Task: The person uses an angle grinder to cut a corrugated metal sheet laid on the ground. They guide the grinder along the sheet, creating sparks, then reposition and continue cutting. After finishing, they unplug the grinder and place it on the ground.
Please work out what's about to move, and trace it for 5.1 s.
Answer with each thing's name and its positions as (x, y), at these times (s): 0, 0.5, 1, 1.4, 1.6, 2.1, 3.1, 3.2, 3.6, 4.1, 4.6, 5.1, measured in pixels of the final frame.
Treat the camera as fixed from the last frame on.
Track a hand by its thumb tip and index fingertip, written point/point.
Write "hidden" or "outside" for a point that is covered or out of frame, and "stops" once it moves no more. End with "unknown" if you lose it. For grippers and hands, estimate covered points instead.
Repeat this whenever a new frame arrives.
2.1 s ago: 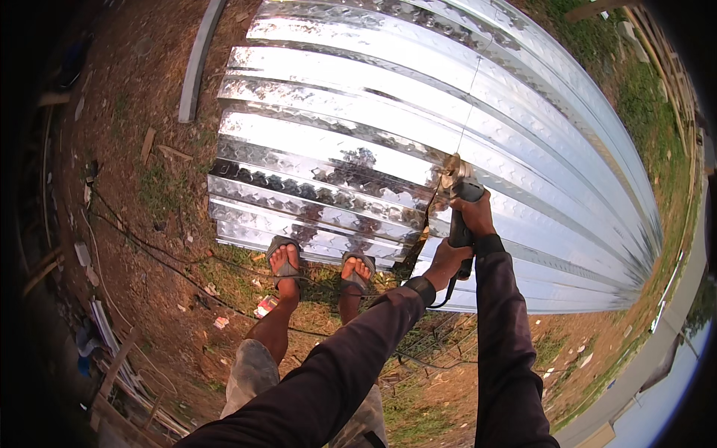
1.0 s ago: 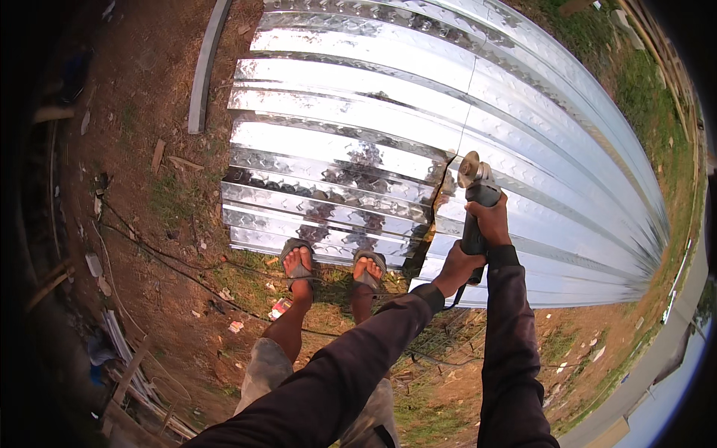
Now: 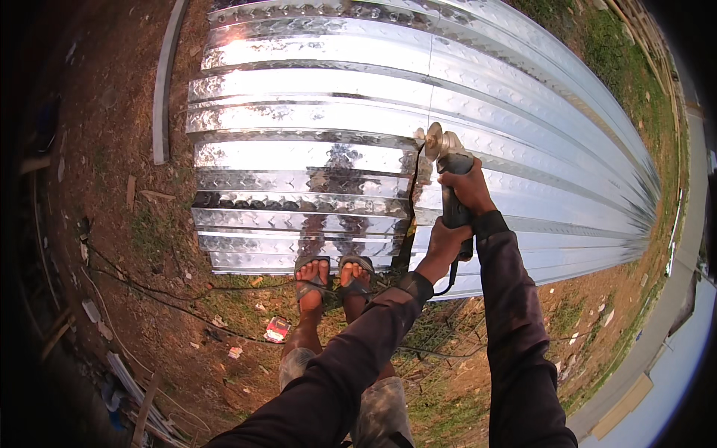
angle grinder: (454, 183) (453, 176) (454, 170) (453, 163) (456, 161) (457, 157) (457, 144) (454, 144) (456, 138) (459, 136) (459, 129) (462, 120)
left hand: (472, 225)/(465, 223) (469, 220)/(465, 219) (471, 215)/(470, 216) (473, 208)/(471, 210) (475, 205)/(470, 206) (476, 200)/(468, 199) (477, 187)/(474, 192) (476, 187)/(475, 191) (477, 180)/(472, 183) (479, 176)/(478, 181) (482, 167)/(482, 172) (485, 158)/(483, 163)
right hand: (442, 178)/(463, 161) (441, 172)/(462, 158) (441, 169)/(462, 154) (442, 162)/(463, 147) (443, 160)/(463, 145) (443, 157)/(462, 140) (444, 146)/(457, 131) (443, 146)/(458, 130) (445, 137)/(465, 124) (446, 136)/(466, 123) (447, 125)/(465, 116) (449, 117)/(470, 108)

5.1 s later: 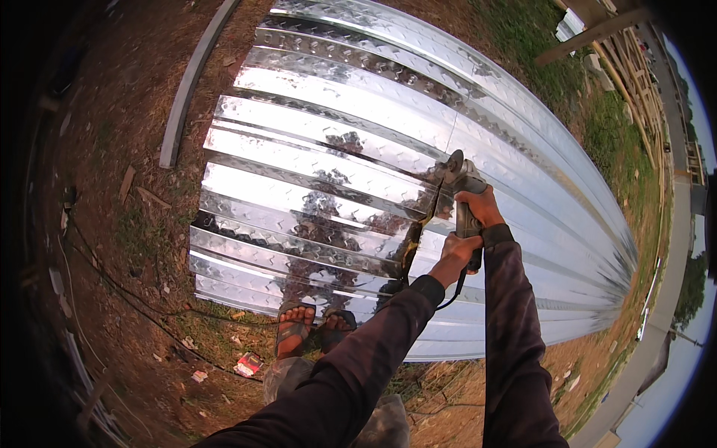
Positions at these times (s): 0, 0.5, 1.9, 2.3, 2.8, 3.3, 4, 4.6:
angle grinder: (466, 199) (471, 186) (474, 177) (468, 174) (468, 173) (478, 171) outside (77, 305)
black power cord: (159, 323) (159, 323) (159, 323) (159, 323) (159, 323) (159, 323) (155, 368) (86, 291)
left hand: (482, 239)/(478, 242) (482, 222)/(482, 226) (486, 208)/(490, 213) (485, 205)/(487, 212) (489, 203)/(490, 211) (495, 210)/(492, 215) (134, 428)/(131, 420) unknown
right hand: (455, 195)/(474, 187) (455, 182)/(476, 176) (461, 175)/(468, 169) (457, 171)/(468, 165) (472, 166)/(481, 160) (490, 169)/(497, 163) (496, 433)/(488, 422) (45, 190)/(98, 174)

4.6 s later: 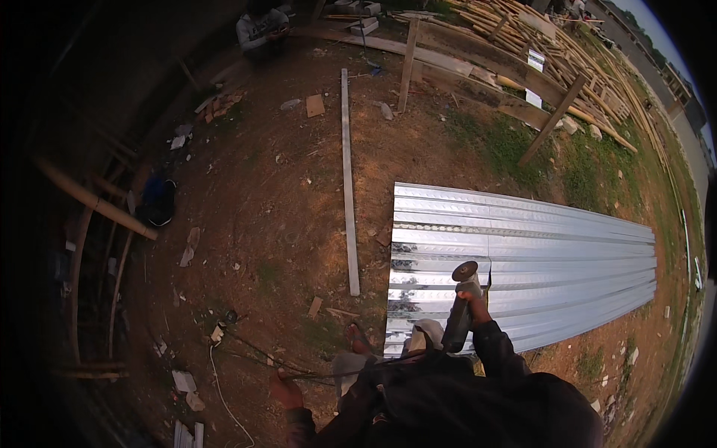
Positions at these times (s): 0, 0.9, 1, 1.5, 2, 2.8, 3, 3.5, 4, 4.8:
angle grinder: (462, 307) (425, 123) (433, 106) (415, 32) (370, 55) (404, 141) (388, 138) (353, 120) (334, 107) (342, 95)
corrugated metal sheet: (521, 267) (521, 267) (521, 267) (521, 267) (521, 267) (521, 267) (521, 267) (492, 253) (510, 253) (471, 253)
black power cord: (286, 377) (263, 195) (281, 182) (326, 219) stops
left hand: (280, 372)/(281, 374) (288, 113)/(285, 124) (306, 114)/(303, 123) (345, 123)/(345, 127) (460, 117)/(455, 126) (498, 193)/(489, 190) (489, 195)/(479, 194) (472, 193)/(471, 194) (497, 193)/(496, 193) (432, 189)/(439, 195)
right hand: (460, 293)/(460, 292) (428, 111)/(425, 118) (436, 97)/(433, 103) (411, 24)/(412, 30) (367, 52)/(353, 54) (410, 144)/(386, 150) (392, 142)/(376, 148) (354, 123)/(341, 127) (340, 108)/(330, 110) (339, 99)/(326, 104)

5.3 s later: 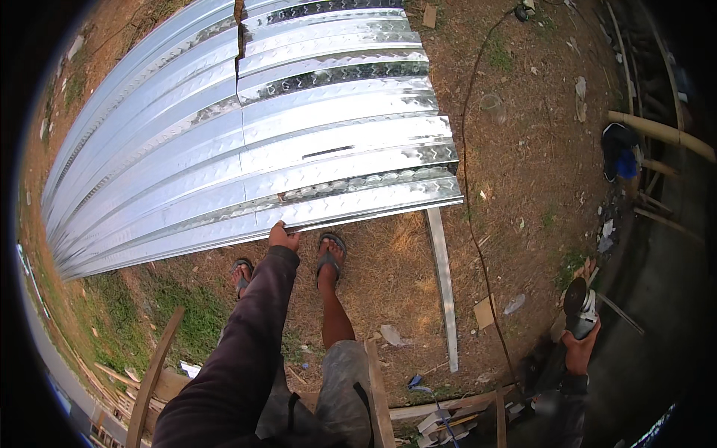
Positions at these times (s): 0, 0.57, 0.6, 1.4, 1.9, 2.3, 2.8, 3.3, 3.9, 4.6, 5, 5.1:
angle grinder: (577, 319) (502, 281) (476, 272) (304, 256) (303, 262) (299, 243) stops
corrugated metal sheet: (224, 134) (198, 197) stops
left hand: (285, 221)/(291, 220) (375, 254)/(381, 248) (381, 262)/(390, 255) (314, 288)/(313, 270) (306, 293)/(311, 278) (306, 271)/(313, 268) (308, 266)/(314, 261) stops
right hand: (575, 336)/(600, 314) (512, 270)/(533, 245) (478, 262)/(504, 236) (293, 251)/(312, 228) (292, 255)/(317, 234) (289, 239)/(310, 219) (293, 238)/(313, 217) stops

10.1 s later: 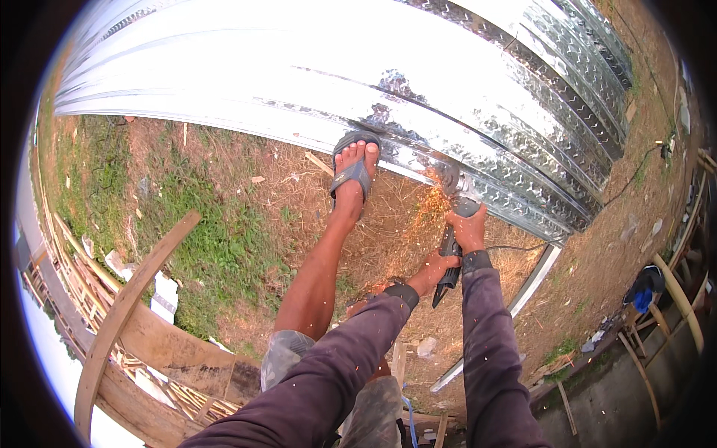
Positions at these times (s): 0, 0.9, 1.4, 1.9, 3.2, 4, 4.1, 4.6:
angle grinder: (457, 226) (453, 222) (455, 223) (455, 221) (460, 220) (472, 206) (471, 207) (476, 204)
left hand: (459, 259)/(458, 257) (457, 257)/(458, 253) (459, 257)/(459, 254) (459, 257)/(460, 254) (464, 257)/(465, 253) (476, 245)/(476, 242) stops
right hand: (447, 215)/(475, 201) (446, 212)/(472, 199) (448, 211)/(475, 199) (448, 211)/(475, 199) (452, 210)/(480, 197) (464, 196)/(493, 183) stops

